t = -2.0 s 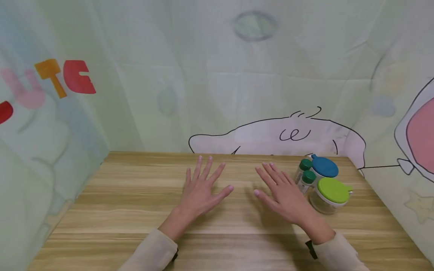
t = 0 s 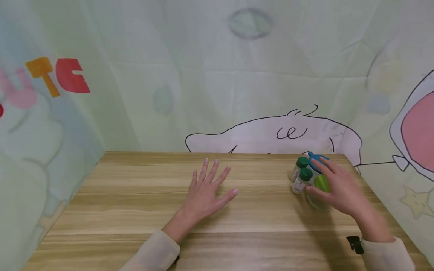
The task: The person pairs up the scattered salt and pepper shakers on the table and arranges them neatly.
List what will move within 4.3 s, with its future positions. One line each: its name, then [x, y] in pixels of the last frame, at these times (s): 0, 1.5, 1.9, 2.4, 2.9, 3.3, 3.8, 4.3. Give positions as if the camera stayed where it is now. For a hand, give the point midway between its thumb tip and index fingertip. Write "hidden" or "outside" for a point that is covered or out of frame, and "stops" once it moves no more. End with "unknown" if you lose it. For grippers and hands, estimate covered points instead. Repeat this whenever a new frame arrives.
left hand: [225, 178] [242, 178] unknown
right hand: [298, 174] [311, 182] stops

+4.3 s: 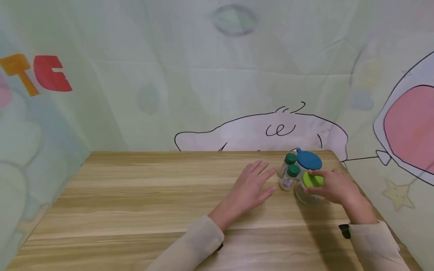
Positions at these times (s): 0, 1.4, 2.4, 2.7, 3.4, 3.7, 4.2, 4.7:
small shaker with dark green cap: [290, 178] [293, 176] [292, 175] [291, 175] [284, 176] [277, 176] [264, 176] [254, 173]
left hand: [267, 177] [288, 172] [287, 172] [285, 172] [279, 173] [272, 173] [259, 173] [249, 171]

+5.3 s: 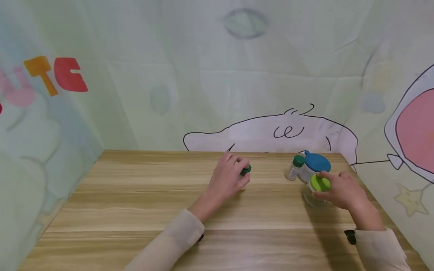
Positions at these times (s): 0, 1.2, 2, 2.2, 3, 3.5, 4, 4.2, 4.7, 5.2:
small shaker with dark green cap: [244, 174] [209, 176] [186, 174] [182, 173] [172, 174] stops
left hand: [238, 171] [205, 170] [181, 166] [175, 165] [164, 168] stops

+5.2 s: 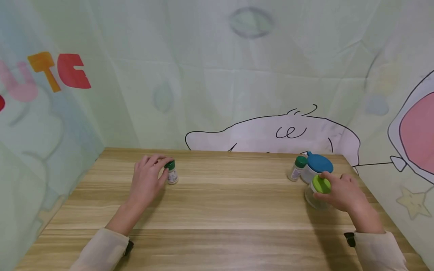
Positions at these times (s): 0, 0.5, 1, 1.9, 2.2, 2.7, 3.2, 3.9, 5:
seasoning jar with lime green lid: [321, 191] [321, 192] [322, 191] [323, 191] [323, 191] [322, 191] [321, 192] [312, 190] [275, 188]
right hand: [308, 183] [309, 183] [312, 182] [320, 184] [319, 184] [315, 180] [315, 180] [303, 179] [263, 177]

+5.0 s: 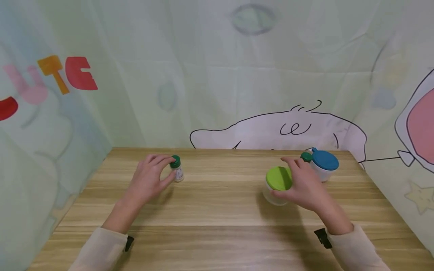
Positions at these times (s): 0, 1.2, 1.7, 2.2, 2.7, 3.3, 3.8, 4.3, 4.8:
seasoning jar with lime green lid: [279, 185] [239, 181] [228, 179] [220, 179] [211, 178] [204, 178] [200, 178] [200, 177] [198, 175]
right hand: [267, 174] [228, 171] [216, 168] [207, 168] [199, 167] [193, 166] [189, 169] stops

